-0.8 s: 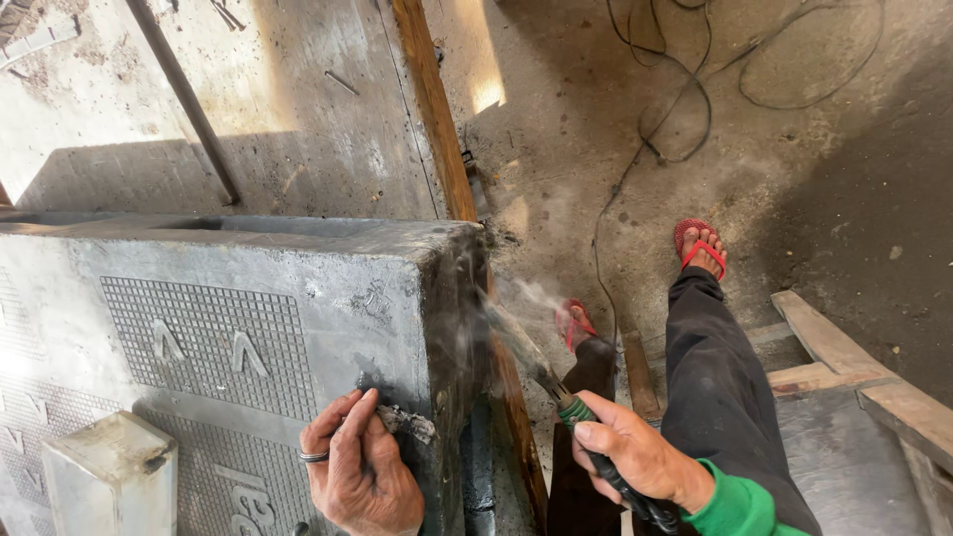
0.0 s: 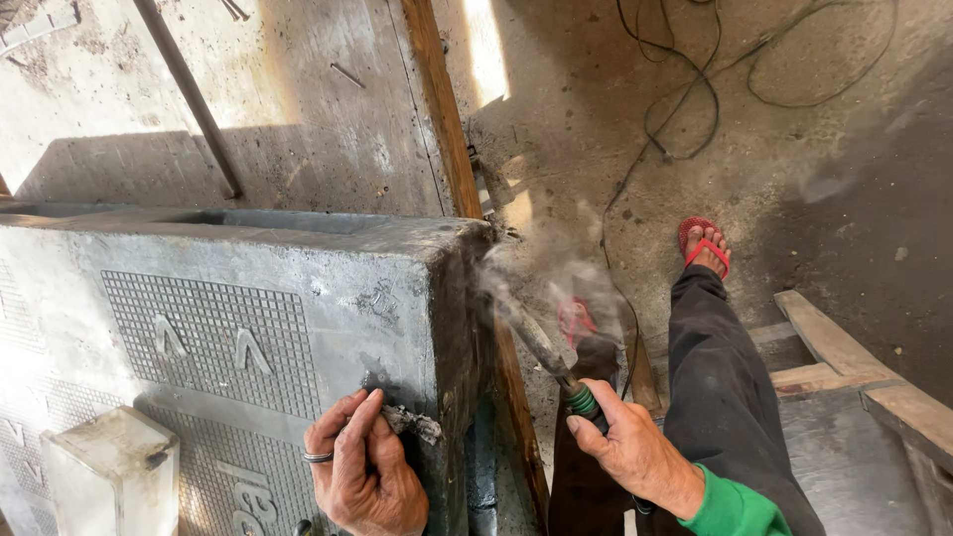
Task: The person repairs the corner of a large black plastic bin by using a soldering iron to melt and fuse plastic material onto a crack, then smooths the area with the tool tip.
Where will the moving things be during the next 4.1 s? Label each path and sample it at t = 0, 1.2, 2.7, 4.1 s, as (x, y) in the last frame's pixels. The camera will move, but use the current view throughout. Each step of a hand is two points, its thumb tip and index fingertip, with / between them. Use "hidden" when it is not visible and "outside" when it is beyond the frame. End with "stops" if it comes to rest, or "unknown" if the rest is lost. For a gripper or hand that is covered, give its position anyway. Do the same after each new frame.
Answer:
green-handled soldering iron: (572, 390) (572, 409) (575, 409) (690, 359)
small crumpled gray rag: (410, 423) (410, 424) (411, 417) (478, 246)
left hand: (374, 416)/(373, 396) (372, 415)/(372, 395) (375, 414)/(376, 393) (490, 312)/(479, 303)
right hand: (569, 422)/(570, 393) (586, 437)/(563, 433) (571, 442)/(572, 414) (686, 399)/(681, 366)

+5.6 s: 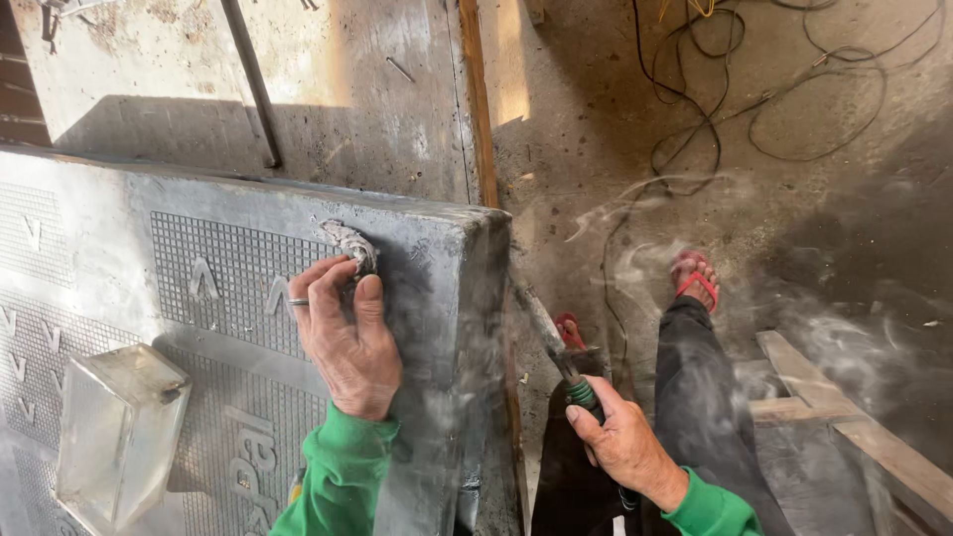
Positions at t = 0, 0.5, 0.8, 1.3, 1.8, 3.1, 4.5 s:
green-handled soldering iron: (575, 383) (570, 385) (571, 382) (570, 401) (565, 382) (565, 388) (563, 405)
right hand: (568, 411)/(567, 387) (568, 412)/(558, 393) (567, 407)/(563, 386) (565, 430)/(563, 403) (554, 406)/(563, 379) (558, 415)/(561, 392) (563, 440)/(556, 419)

